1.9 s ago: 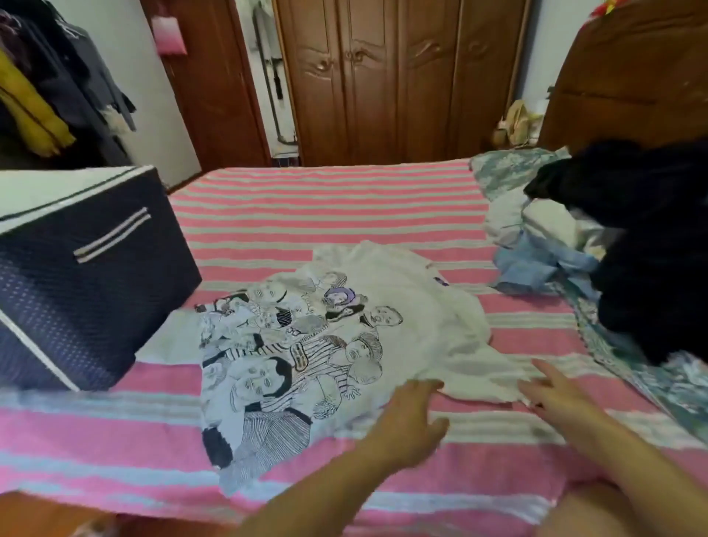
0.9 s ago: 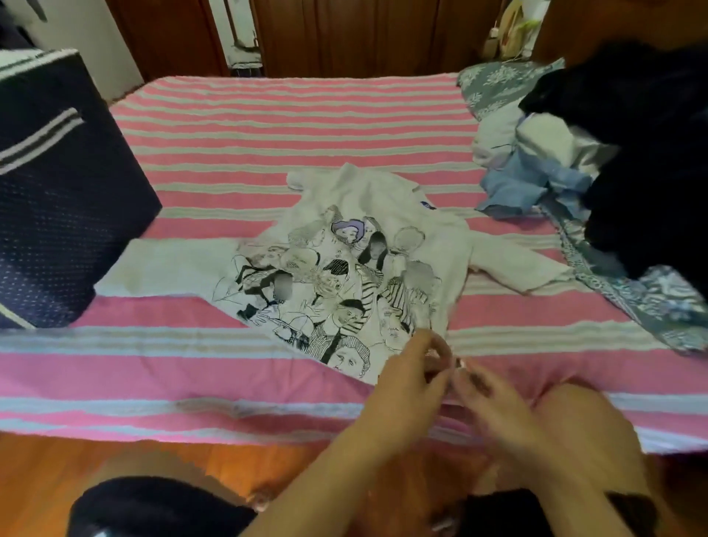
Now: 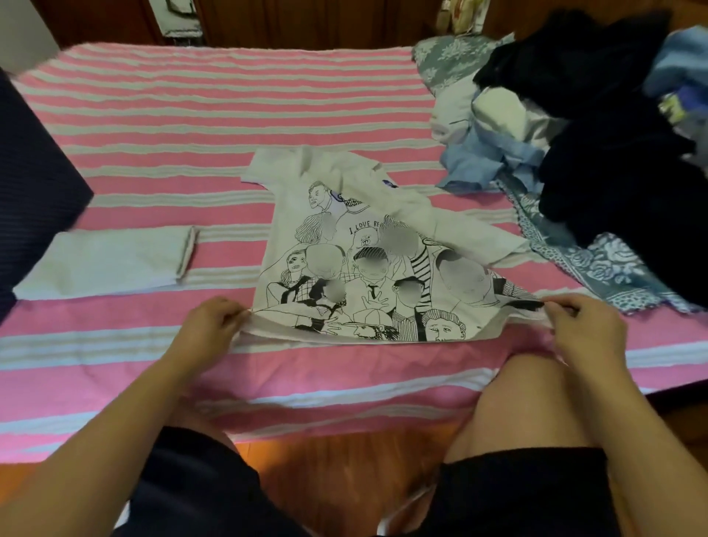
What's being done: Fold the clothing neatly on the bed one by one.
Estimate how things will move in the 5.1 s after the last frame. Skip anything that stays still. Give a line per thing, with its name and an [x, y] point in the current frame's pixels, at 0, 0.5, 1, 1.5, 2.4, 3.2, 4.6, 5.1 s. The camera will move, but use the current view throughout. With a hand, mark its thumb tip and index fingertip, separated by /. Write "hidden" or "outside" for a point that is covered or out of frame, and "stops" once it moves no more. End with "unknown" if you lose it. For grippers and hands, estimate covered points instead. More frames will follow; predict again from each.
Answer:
white T-shirt with printed faces: [360, 249] [351, 249] [317, 284] [324, 272] outside [330, 267] [341, 249] [358, 244]
left hand: [241, 314]/[241, 321] [177, 302]/[192, 293] [137, 330]/[134, 337] [148, 317]/[170, 324] outside [126, 380]/[127, 364] [359, 213]/[358, 196] [408, 188]/[403, 181]
right hand: [550, 302]/[545, 299] [578, 321]/[553, 308] [552, 332]/[541, 305] [457, 349]/[459, 338] outside [512, 325]/[511, 322] [452, 178]/[458, 179] [475, 192]/[471, 194]

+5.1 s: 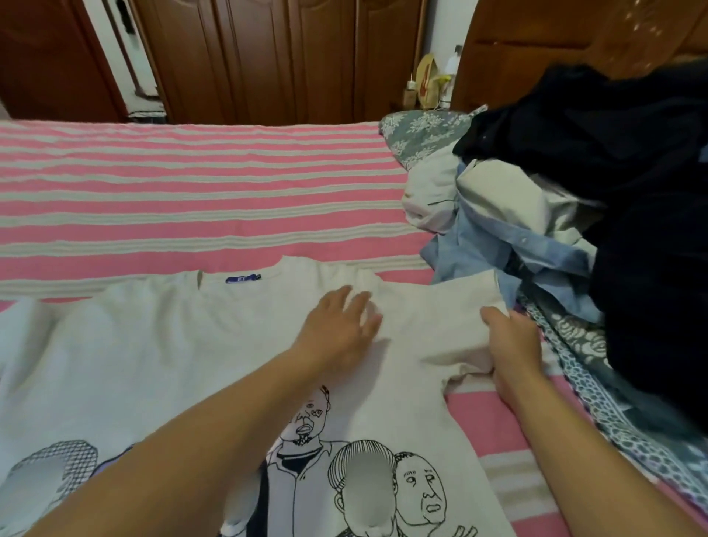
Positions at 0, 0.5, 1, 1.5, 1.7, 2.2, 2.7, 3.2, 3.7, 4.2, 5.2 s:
white T-shirt with printed faces: [271, 454] [315, 427] [258, 452] [275, 466] [272, 477] [238, 485] [173, 502] [180, 487] outside [149, 503] [136, 519]
left hand: [372, 313]/[366, 296] [412, 289]/[389, 269] [297, 323]/[301, 317] [340, 339]/[335, 323] [347, 350]/[333, 329] [177, 391]/[170, 348] outside [97, 388]/[78, 399] outside outside outside
right hand: [482, 315]/[475, 318] [479, 302]/[467, 309] [343, 303]/[357, 327] [430, 397]/[418, 395] [450, 396]/[450, 410] [363, 327]/[370, 299] [98, 396]/[111, 357] [137, 314]/[179, 317] [96, 354]/[135, 336] [98, 315]/[141, 295] [42, 343]/[63, 313]

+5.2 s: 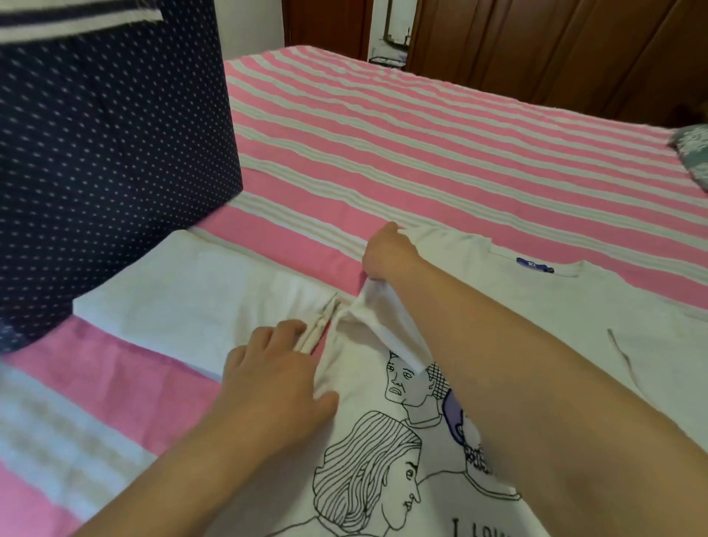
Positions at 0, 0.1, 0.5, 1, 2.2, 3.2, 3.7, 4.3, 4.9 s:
white T-shirt with printed faces: [454, 443] [460, 462] outside outside outside [559, 496] [550, 452] [596, 456] outside
left hand: [337, 386]/[316, 372] [314, 434]/[278, 447] outside outside outside [548, 281]/[562, 271] [531, 271]/[519, 260] [674, 319]/[646, 323] [610, 337]/[621, 338]
right hand: [378, 253]/[389, 233] [387, 254]/[409, 224] [534, 271]/[527, 251] [547, 320]/[545, 322] outside outside outside outside outside

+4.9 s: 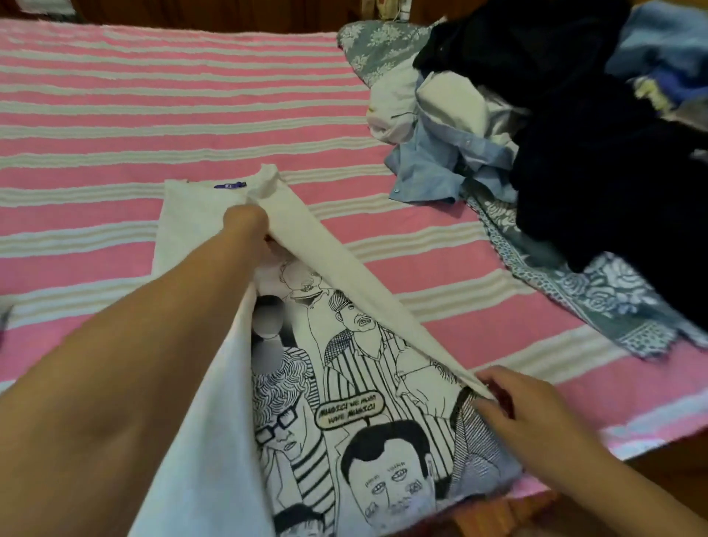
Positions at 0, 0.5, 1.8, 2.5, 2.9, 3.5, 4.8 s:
white T-shirt with printed faces: [310, 349] [256, 375] [265, 325] [268, 313] [261, 292] [253, 303] [250, 386]
left hand: [261, 214]/[271, 211] [181, 251]/[181, 225] [200, 219]/[220, 193] [210, 181]/[201, 171] [151, 163]/[146, 165] [213, 181]/[197, 170] outside
right hand: [469, 402]/[468, 400] outside/[225, 488] [279, 161]/[283, 163] [277, 175]/[275, 160] [280, 155]/[285, 151] [252, 175]/[256, 158] outside

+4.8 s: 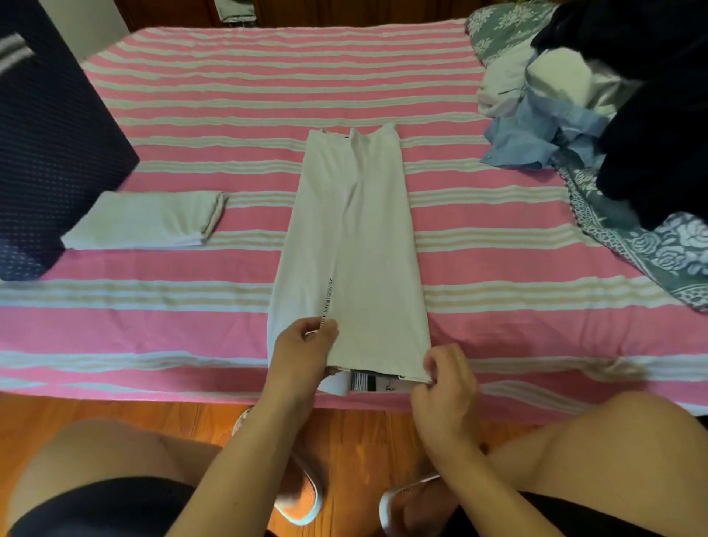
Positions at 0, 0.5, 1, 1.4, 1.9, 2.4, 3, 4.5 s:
white T-shirt with printed faces: [354, 249] [349, 253] [354, 267] [354, 270] [348, 220] [362, 227] [375, 270] [383, 287]
left hand: [333, 322]/[336, 322] [291, 373]/[279, 371] [307, 388]/[309, 378] [292, 367]/[285, 327] [290, 288]/[294, 306] [293, 288]/[296, 299] [310, 355]/[309, 368] [341, 176]/[337, 174]
right hand: [431, 385]/[425, 374] [430, 355]/[428, 364] [438, 377]/[430, 379] [454, 360]/[448, 365] [429, 283]/[441, 274] [423, 276]/[426, 288] [454, 321]/[456, 334] [375, 183]/[367, 165]

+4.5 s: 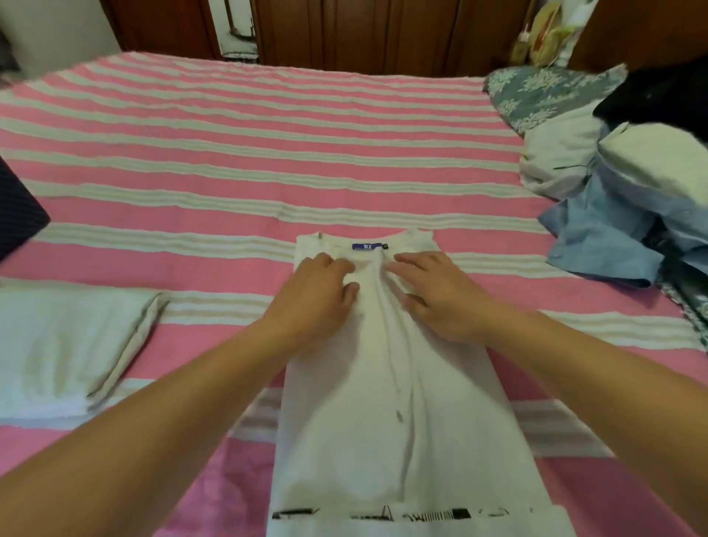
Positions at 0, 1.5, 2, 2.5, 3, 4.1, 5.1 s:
white T-shirt with printed faces: [398, 426] [398, 426] [390, 410] [412, 488] [420, 510] [417, 483] [392, 376]
left hand: [355, 282]/[347, 272] [345, 253]/[335, 224] [345, 238]/[331, 237] [289, 451]/[310, 446] [380, 410]/[372, 351] outside [341, 343]/[300, 304]
right hand: [404, 291]/[391, 260] [398, 249]/[403, 224] [411, 226]/[433, 232] [523, 455]/[504, 450] [423, 397]/[421, 338] outside [435, 340]/[454, 305]

